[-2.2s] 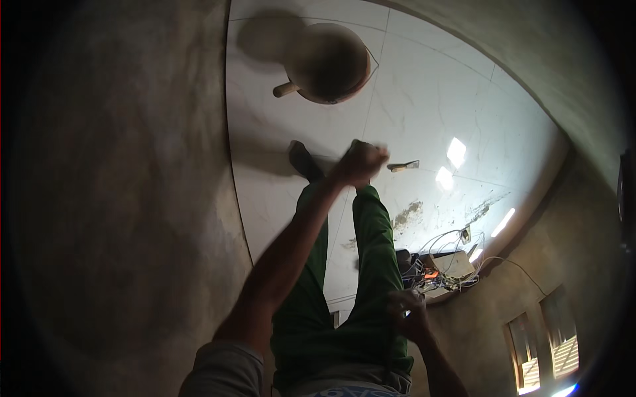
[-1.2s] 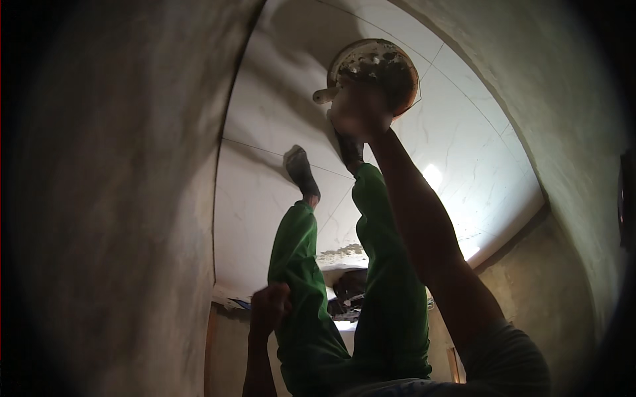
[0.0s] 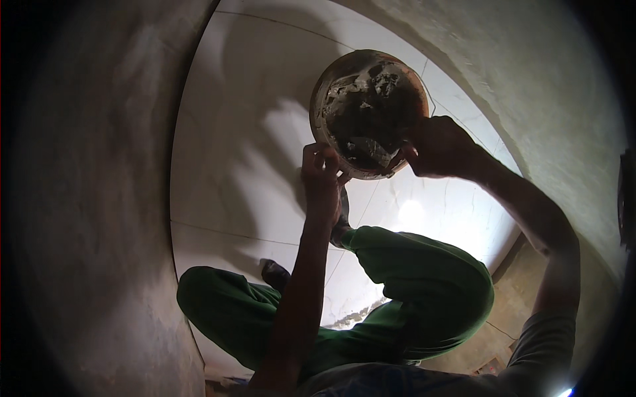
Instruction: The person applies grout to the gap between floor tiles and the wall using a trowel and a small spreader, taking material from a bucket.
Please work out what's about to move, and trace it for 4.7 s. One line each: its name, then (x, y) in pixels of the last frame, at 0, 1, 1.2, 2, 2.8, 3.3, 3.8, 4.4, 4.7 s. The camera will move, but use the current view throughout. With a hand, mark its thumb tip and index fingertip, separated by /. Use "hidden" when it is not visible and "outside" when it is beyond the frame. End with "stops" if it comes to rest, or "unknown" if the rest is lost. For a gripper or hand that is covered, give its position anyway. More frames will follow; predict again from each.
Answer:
metal trowel with wooden handle: (376, 152) (236, 165) (195, 98) (342, 113) (259, 112) (192, 54) (192, 40) (195, 58) (207, 38)
left hand: (333, 149)/(331, 148) (257, 173)/(250, 162) (190, 198)/(181, 194) (237, 6)/(234, 23) (228, 251)/(221, 233) (201, 202)/(192, 191) stops
right hand: (416, 150)/(415, 147) (293, 171)/(289, 172) (240, 108)/(242, 113) (374, 180)/(355, 157) (308, 164)/(290, 147) (228, 66)/(232, 72) (207, 57)/(216, 55) (225, 72)/(237, 66) (246, 41)/(251, 39)

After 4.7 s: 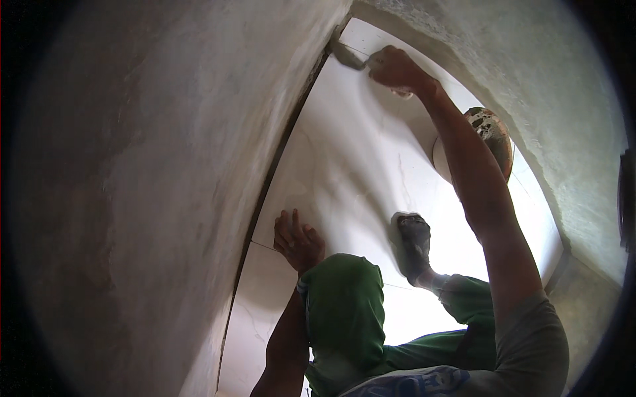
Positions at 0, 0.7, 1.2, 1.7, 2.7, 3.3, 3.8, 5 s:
metal trowel with wooden handle: (352, 60) (335, 76) (348, 79) (340, 49) (505, 167) (492, 194) stops
left hand: (305, 224)/(295, 211) (305, 224)/(294, 211) (307, 223)/(296, 210) (304, 225)/(293, 211) (309, 221)/(295, 209) (299, 326)/(295, 271) (471, 338)/(448, 288) outside
right hand: (379, 74)/(381, 72) (335, 106)/(340, 103) (367, 97)/(367, 102) (340, 70)/(347, 72) (525, 188)/(521, 180) (577, 330)/(576, 304) (574, 211)/(558, 180) (559, 285)/(557, 248)

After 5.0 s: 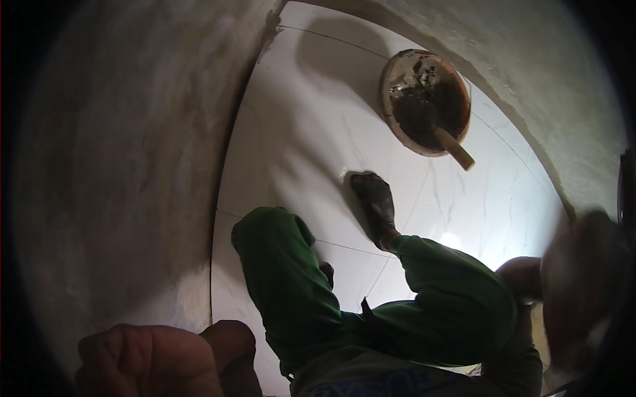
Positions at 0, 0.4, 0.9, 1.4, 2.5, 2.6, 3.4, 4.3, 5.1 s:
metal trowel with wooden handle: (435, 129) (436, 126) (450, 124) (452, 125) (464, 149) (463, 149) (275, 57) (279, 61) (295, 25)
left hand: outside/(153, 391) (243, 172)/(239, 166) (249, 177)/(241, 172) (245, 179)/(235, 174) (250, 184)/(240, 179) (254, 181)/(243, 176) (253, 188)/(238, 183) stops
right hand: (518, 232)/(507, 171) (450, 149)/(441, 133) (488, 147)/(486, 139) (475, 111)/(485, 110) (487, 133)/(496, 142) (486, 139)/(497, 150) (273, 82)/(281, 79) (296, 67)/(302, 80) (304, 37)/(311, 49)

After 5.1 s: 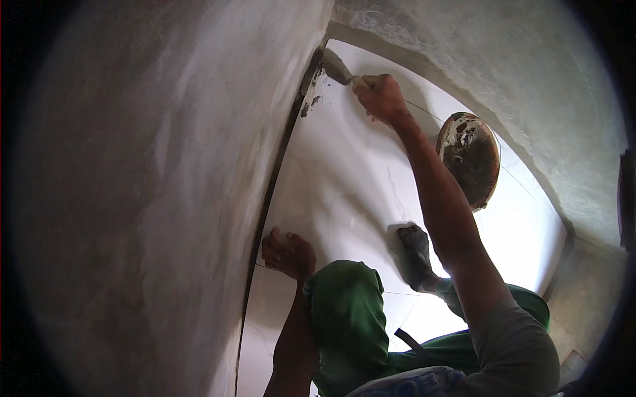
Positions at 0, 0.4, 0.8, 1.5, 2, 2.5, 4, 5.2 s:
metal trowel with wooden handle: (339, 70) (330, 63) (339, 63) (333, 56) (322, 86) (336, 57) (322, 63) (338, 59)
right hand: (354, 89)/(357, 100) (335, 88)/(341, 88) (354, 82)/(358, 84) (345, 72)/(348, 76) (339, 104)/(344, 102) (361, 74)/(351, 75) (343, 74)/(335, 82) (346, 84)/(351, 82)

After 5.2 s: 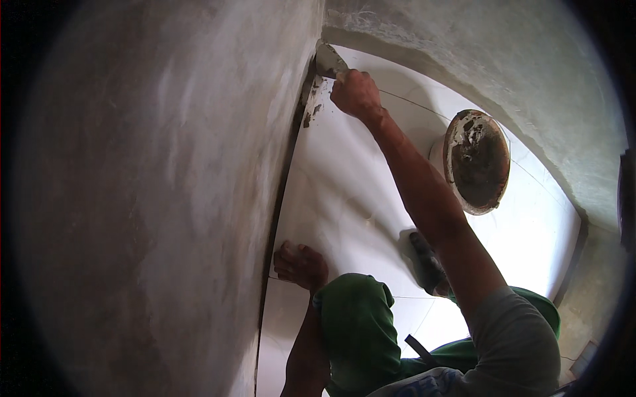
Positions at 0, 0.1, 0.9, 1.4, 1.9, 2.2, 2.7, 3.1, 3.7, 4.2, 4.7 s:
metal trowel with wooden handle: (331, 64) (333, 65) (335, 71) (337, 85) (336, 68) (347, 68) (345, 86) (357, 67) (341, 121) (394, 168) (476, 210)
left hand: (300, 247)/(285, 243) (300, 247)/(286, 243) (303, 247)/(287, 244) (301, 247)/(286, 243) (301, 247)/(285, 244) (299, 247)/(285, 245) (298, 249)/(284, 246) (300, 246)/(284, 243) (297, 246)/(284, 244) (299, 242)/(286, 238) (294, 236)/(278, 232)
right hand: (340, 88)/(346, 86) (339, 90)/(344, 88) (356, 82)/(361, 90) (354, 97)/(360, 100) (359, 78)/(362, 83) (371, 78)/(374, 86) (369, 94)/(368, 102) (387, 76)/(383, 81) (367, 121)/(367, 127) (456, 182)/(448, 177) (488, 243)/(489, 237)

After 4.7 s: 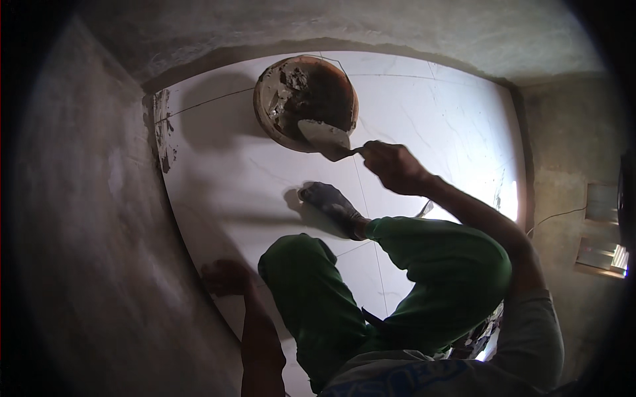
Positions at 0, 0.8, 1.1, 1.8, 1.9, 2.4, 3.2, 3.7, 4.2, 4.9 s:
metal trowel with wooden handle: (331, 142) (345, 116) (332, 125) (221, 185) (193, 182) (283, 123) (356, 85) (338, 74) stops
right hand: (368, 163)/(366, 157) (386, 100)/(401, 108) (373, 115)/(381, 133) (273, 175)/(277, 184) (239, 177)/(247, 184) (321, 132)/(321, 136) (395, 78)/(397, 70) (366, 85)/(371, 79) (358, 96)/(358, 89) (349, 102)/(351, 92)

